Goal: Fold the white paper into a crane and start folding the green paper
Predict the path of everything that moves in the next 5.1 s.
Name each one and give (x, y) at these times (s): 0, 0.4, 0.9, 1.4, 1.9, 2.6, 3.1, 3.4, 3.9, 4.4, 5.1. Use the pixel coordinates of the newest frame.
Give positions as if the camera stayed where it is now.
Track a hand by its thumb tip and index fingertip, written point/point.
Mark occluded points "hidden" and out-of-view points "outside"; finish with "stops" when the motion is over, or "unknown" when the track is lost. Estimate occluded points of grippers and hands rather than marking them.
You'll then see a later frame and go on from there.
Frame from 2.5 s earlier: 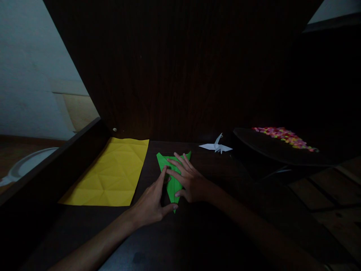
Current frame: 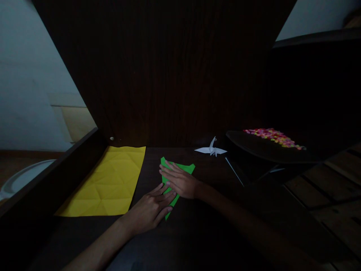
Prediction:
folded green paper: (174, 183) (175, 181) (178, 183) (180, 186) (183, 186) (191, 192) (188, 191) stops
left hand: (171, 209)/(182, 196) (169, 215)/(180, 200) (165, 214)/(179, 202) (160, 214)/(173, 193) (164, 197)/(170, 187) (160, 211)/(172, 206) (174, 218)/(181, 197) (177, 219)/(182, 195) stops
right hand: (167, 183)/(159, 172) (162, 189)/(154, 181) (167, 186)/(158, 181) (174, 195)/(165, 186) (176, 193)/(171, 185) (178, 210)/(173, 196) (173, 221)/(173, 191) (172, 212)/(170, 187) (184, 207)/(181, 184) (198, 200)/(195, 178) (173, 217)/(170, 188)

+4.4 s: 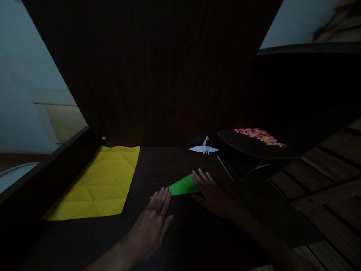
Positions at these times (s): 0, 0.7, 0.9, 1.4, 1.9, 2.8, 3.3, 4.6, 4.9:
folded green paper: (183, 187) (182, 187) (181, 187) (183, 186) (171, 179) stops
left hand: (172, 216)/(175, 194) (172, 216)/(175, 193) (172, 217)/(174, 194) (171, 217)/(173, 194) (170, 219)/(172, 199) (166, 219)/(170, 206) (158, 206)/(169, 190) (151, 209)/(166, 190) (150, 208)/(166, 190)
right hand: (192, 197)/(189, 176) (168, 215)/(165, 186) (178, 208)/(174, 184) (191, 194)/(190, 174) (167, 224)/(162, 190) (180, 179)/(177, 165) (171, 205)/(169, 179) (157, 256)/(151, 240) (151, 270)/(138, 265)

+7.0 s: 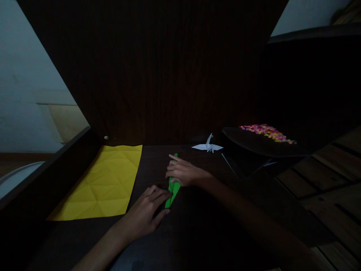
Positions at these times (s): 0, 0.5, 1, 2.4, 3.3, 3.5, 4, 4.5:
left hand: (167, 209)/(176, 198) (168, 210)/(175, 198) (169, 210)/(172, 199) (170, 211)/(173, 197) (169, 213)/(175, 203) (168, 215)/(173, 208) (168, 215)/(174, 206) (171, 224)/(174, 207)
right hand: (172, 183)/(168, 180) (171, 183)/(155, 174) (171, 195)/(166, 185) (172, 192)/(169, 194) (172, 204)/(165, 189) (171, 213)/(165, 190) (165, 182)/(163, 168) (165, 165)/(163, 155)

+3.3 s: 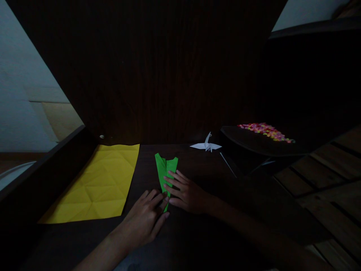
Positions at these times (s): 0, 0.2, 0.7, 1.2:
left hand: (167, 214)/(173, 204) (166, 216)/(171, 209) (165, 216)/(172, 207) (168, 225)/(172, 207)
right hand: (169, 204)/(163, 189) (169, 214)/(163, 191) (163, 182)/(161, 168) (163, 165)/(161, 155)

